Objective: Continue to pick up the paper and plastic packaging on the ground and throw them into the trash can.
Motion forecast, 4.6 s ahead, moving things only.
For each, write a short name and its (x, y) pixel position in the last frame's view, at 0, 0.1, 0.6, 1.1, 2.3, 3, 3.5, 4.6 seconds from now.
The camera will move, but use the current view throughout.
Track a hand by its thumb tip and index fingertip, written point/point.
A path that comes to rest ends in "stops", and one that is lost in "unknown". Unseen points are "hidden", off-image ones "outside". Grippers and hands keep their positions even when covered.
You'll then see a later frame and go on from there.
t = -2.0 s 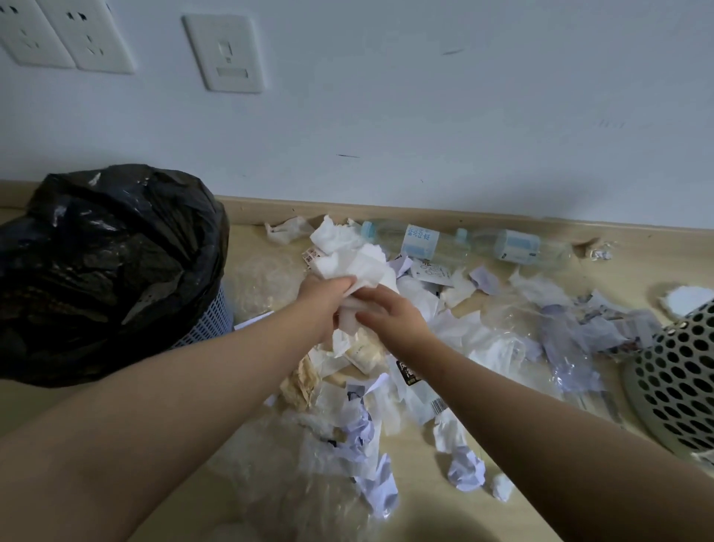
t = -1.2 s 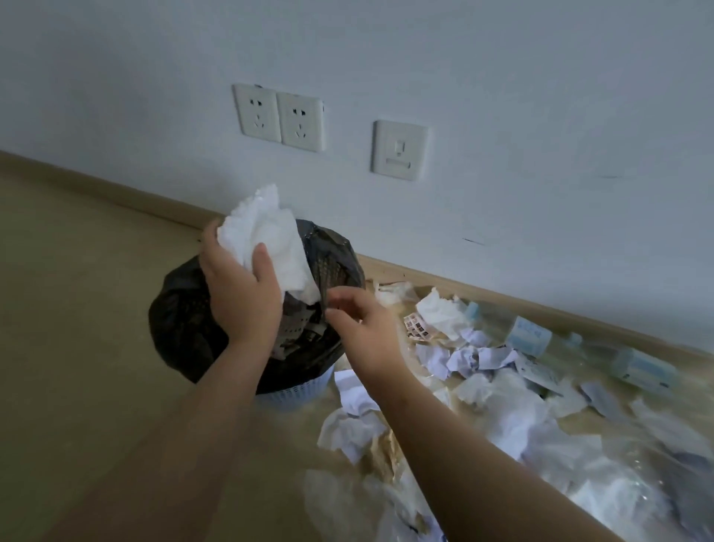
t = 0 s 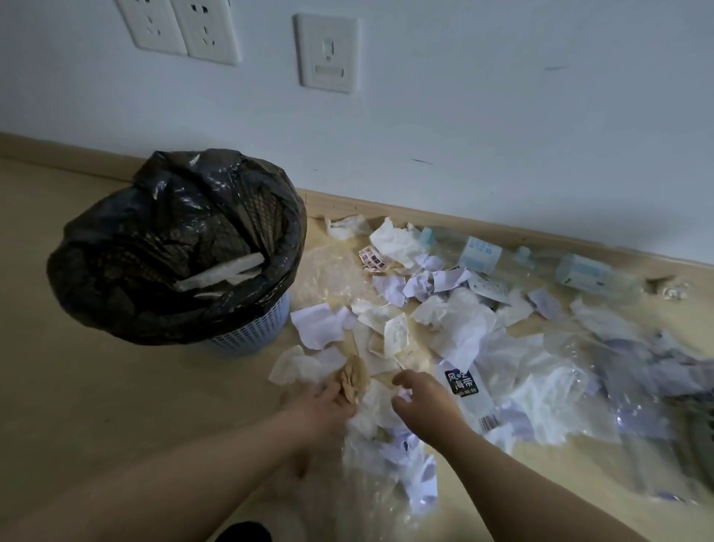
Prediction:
large clear plastic bag: (335, 486) (332, 474) (437, 327) (511, 317) (479, 354) (540, 299) (490, 265) (240, 156)
small clear plastic bag: (329, 274) (329, 274) (329, 274) hidden (333, 273) (446, 216) (453, 283) (248, 139)
left hand: (321, 456)/(355, 398) (332, 408)/(351, 379) (418, 299)/(426, 294) (401, 238)/(405, 242) (353, 304)/(347, 296) (430, 210)/(421, 190) (451, 281)/(455, 282) (210, 172)/(199, 162)
right hand: (395, 395)/(390, 377) (397, 394)/(389, 373) (454, 321)/(468, 287) (507, 307)/(510, 313) (475, 352)/(478, 353) (550, 294)/(549, 296) (467, 290)/(479, 260) (413, 283)/(409, 285)

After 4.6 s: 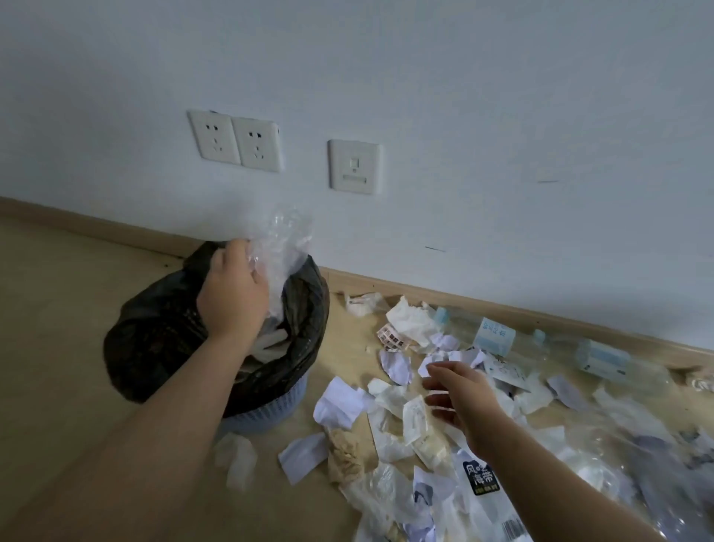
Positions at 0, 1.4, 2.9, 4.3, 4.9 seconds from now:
large clear plastic bag: (277, 251) (374, 318) (347, 329) stops
small clear plastic bag: (284, 237) (390, 299) stops
thin translucent white sheet: hidden hidden (457, 424) (518, 485) outside
curled lavender paper sheet: (339, 403) (339, 403) hidden (370, 417) (375, 421)
left hand: (250, 265)/(242, 256) (352, 323)/(360, 308) (412, 446)/(412, 437) (363, 444)/(375, 421) (379, 485)/(390, 478)
right hand: (426, 368)/(422, 369) (424, 369)/(415, 383) (473, 435)/(462, 431) (541, 438)/(525, 429) (496, 533)/(479, 494)

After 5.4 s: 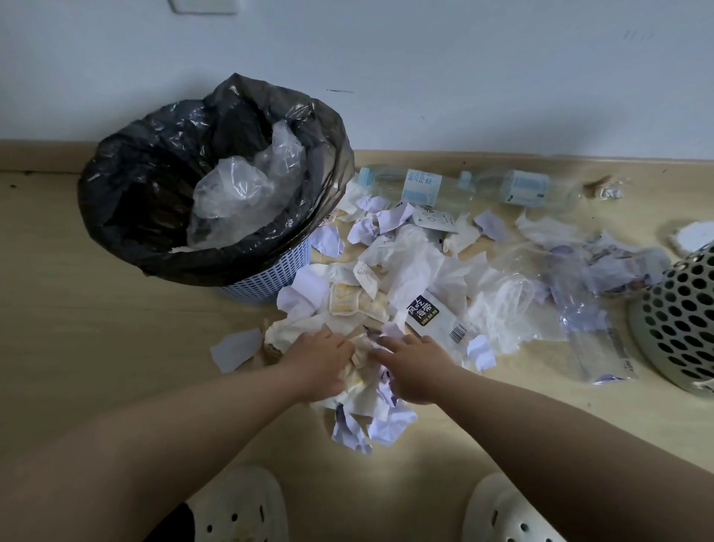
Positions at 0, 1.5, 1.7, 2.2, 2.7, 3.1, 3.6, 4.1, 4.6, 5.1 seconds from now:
crumpled lavender paper with dark print: (386, 386) hidden hidden hidden hidden hidden (194, 135) (184, 187) hidden hidden
folded lavender printed scrap: (350, 430) (458, 449) (459, 442) (445, 423) hidden hidden hidden hidden hidden hidden
lavender paper ball: hidden hidden (471, 411) (469, 413) (468, 415) (438, 340) (317, 128) (195, 147) hidden hidden
small lavender paper scrap: (389, 332) (389, 332) (389, 332) (425, 344) (416, 368) hidden hidden hidden hidden hidden
small lavender paper scrap: (481, 352) (481, 352) (481, 352) (481, 352) (481, 352) (481, 352) (481, 352) (481, 352) (481, 352) (470, 363)
left hand: (346, 372)/(347, 350) (392, 353)/(390, 354) (390, 346)/(394, 357) (397, 376)/(415, 339) (400, 361)/(388, 359) (371, 312)/(382, 317) (203, 136)/(203, 123) (139, 88)/(156, 102) (411, 174)/(427, 177) (354, 429)/(378, 411)
right hand: (388, 380)/(365, 346) (434, 416)/(435, 399) (458, 407)/(451, 385) (439, 412)/(432, 407) (467, 427)/(473, 397) (417, 343)/(446, 357) (289, 136)/(301, 142) (241, 46)/(242, 104) (441, 238)/(436, 247) (482, 375)/(450, 335)

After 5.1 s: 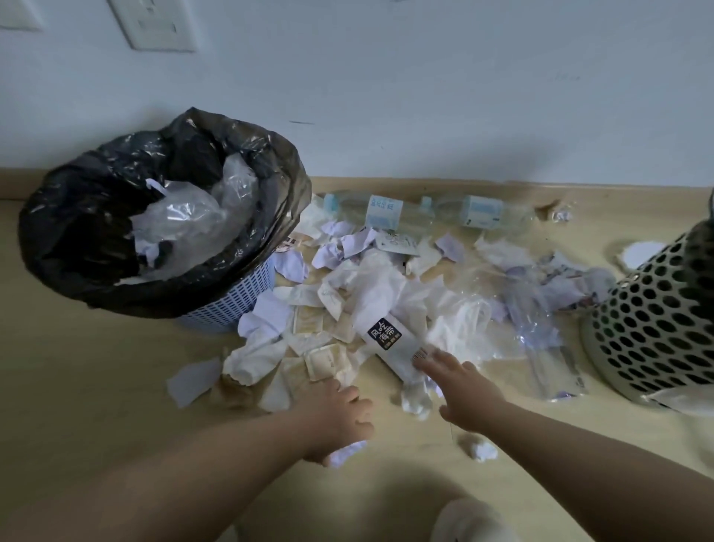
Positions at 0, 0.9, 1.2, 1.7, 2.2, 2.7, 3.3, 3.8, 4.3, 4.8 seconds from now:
crumpled lavender paper piece: (346, 451) hidden hidden hidden hidden hidden hidden hidden (151, 145) hidden
small white paper wad: (483, 449) (455, 452) (420, 428) hidden hidden hidden hidden hidden (182, 134) hidden
crumpled white paper scrap: (416, 399) (416, 399) (410, 399) (385, 317) (358, 347) (346, 352) (322, 376) (316, 292) (193, 146) hidden
curled lavender paper sheet: (266, 318) (266, 318) (266, 318) (266, 318) (271, 312) (223, 337) (236, 307) (250, 272) (167, 198) hidden
flat lavender paper scrap: (193, 381) (193, 381) (193, 381) (193, 381) hidden hidden (195, 444) (235, 333) (157, 200) hidden
white snack packet with black label: (396, 344) (396, 344) (396, 344) (366, 306) (357, 346) stops
left hand: (315, 460)/(340, 440) (350, 384)/(377, 372) (333, 377)/(357, 363) (277, 351)/(293, 346) (253, 345)/(266, 320) (224, 341)/(210, 344) (216, 388)/(223, 383) (274, 284)/(257, 284) (100, 94)/(122, 114) (238, 104)/(249, 98)
right hand: (444, 397)/(412, 357) (445, 445)/(448, 422) (410, 425)/(406, 404) (387, 315)/(395, 311) (347, 353)/(358, 340) (339, 355)/(357, 353) (312, 380)/(329, 374) (306, 285)/(327, 295) (182, 64)/(159, 109) (309, 154)/(300, 174)

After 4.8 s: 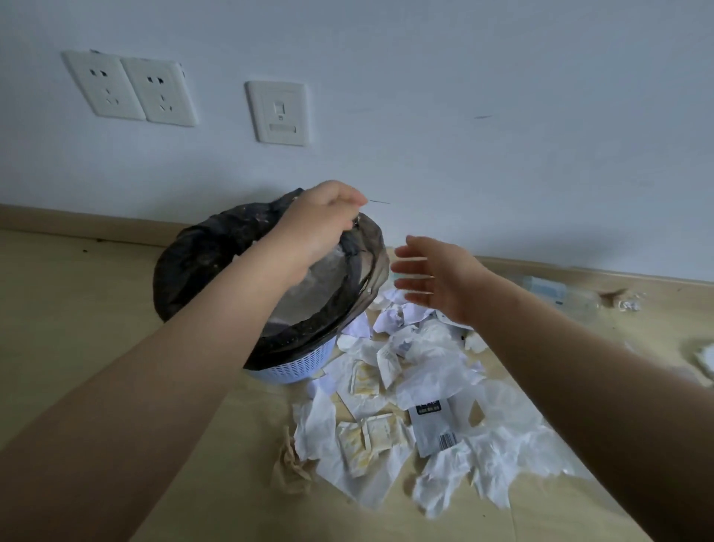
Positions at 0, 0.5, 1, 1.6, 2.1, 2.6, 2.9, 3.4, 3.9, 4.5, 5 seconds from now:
yellow-stained clear wrapper: (382, 432) (382, 432) (382, 432) (399, 474) (413, 474) (438, 402) (401, 411) (411, 414) (414, 407) (406, 404) (467, 382)
yellow-stained clear wrapper: (354, 448) (354, 448) (354, 448) (384, 492) (388, 481) (370, 400) (381, 402) (401, 409) (406, 407) (398, 407) (403, 386)
translucent white wrapping: (433, 369) (433, 369) (433, 369) (433, 369) (433, 369) (433, 369) (433, 369) (433, 369) (433, 369) (433, 369) (514, 375)
left hand: (355, 202)/(368, 200) (406, 407)/(408, 386) (358, 419)/(360, 404) (385, 459)/(379, 443) (374, 460)/(376, 451) (366, 404)/(359, 389) (379, 407)/(379, 404) (394, 395)/(401, 404) (395, 396)/(395, 402) (386, 391)/(385, 392) (373, 394)/(375, 383)
right hand: (403, 241)/(394, 258) (446, 414)/(437, 404) (395, 476)/(379, 431) (413, 471)/(406, 447) (415, 465)/(422, 452) (437, 397)/(443, 397) (411, 408)/(407, 409) (410, 421)/(411, 415) (416, 407)/(423, 414) (403, 410)/(405, 408) (468, 384)/(479, 380)

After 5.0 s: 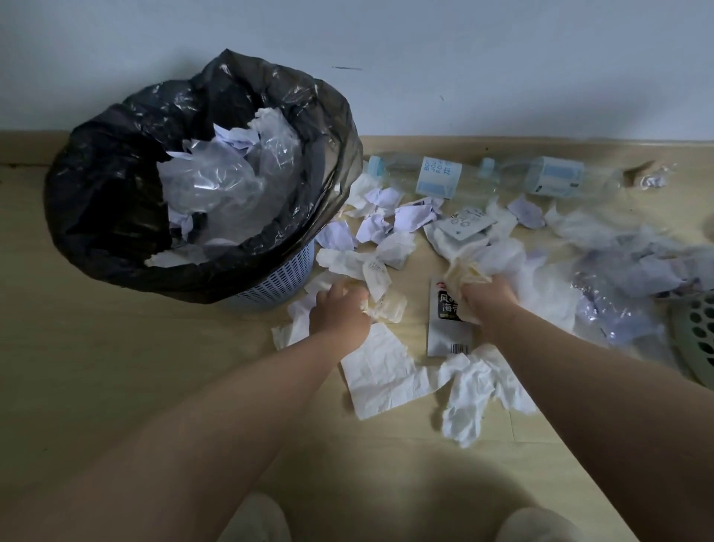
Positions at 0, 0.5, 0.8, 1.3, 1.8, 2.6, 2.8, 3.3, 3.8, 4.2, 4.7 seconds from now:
yellow-stained clear wrapper: (463, 285) (439, 291) (436, 301) (413, 341) (434, 327) (436, 319) (439, 342) (430, 361) (432, 355) (422, 369) (421, 374)
yellow-stained clear wrapper: (386, 305) (375, 367) (375, 367) (375, 367) (375, 367) (375, 367) (394, 374) (385, 382) (366, 341) (361, 357) hidden
small yellowish sachet: hidden (349, 318) (340, 337) (342, 351) (363, 299) (427, 314) (438, 329) (416, 341) (424, 331) (415, 346) (414, 349)
translucent white wrapping: (519, 274) (510, 299) stops
left hand: (360, 309)/(362, 297) (339, 318)/(341, 308) (329, 344)/(326, 346) (327, 343)/(334, 337) (358, 286)/(355, 290) (380, 321)/(375, 327) (377, 359)/(376, 336) (352, 346)/(358, 348) (344, 304)/(343, 315) (342, 335)/(351, 326) (335, 346)/(343, 349)
right hand: (465, 288)/(476, 282) (446, 297)/(446, 297) (440, 309)/(440, 305) (415, 347)/(415, 341) (436, 329)/(436, 319) (444, 307)/(444, 315) (452, 322)/(455, 338) (425, 326)/(425, 337) (435, 319)/(436, 328) (425, 333)/(423, 343) (421, 336)/(424, 346)

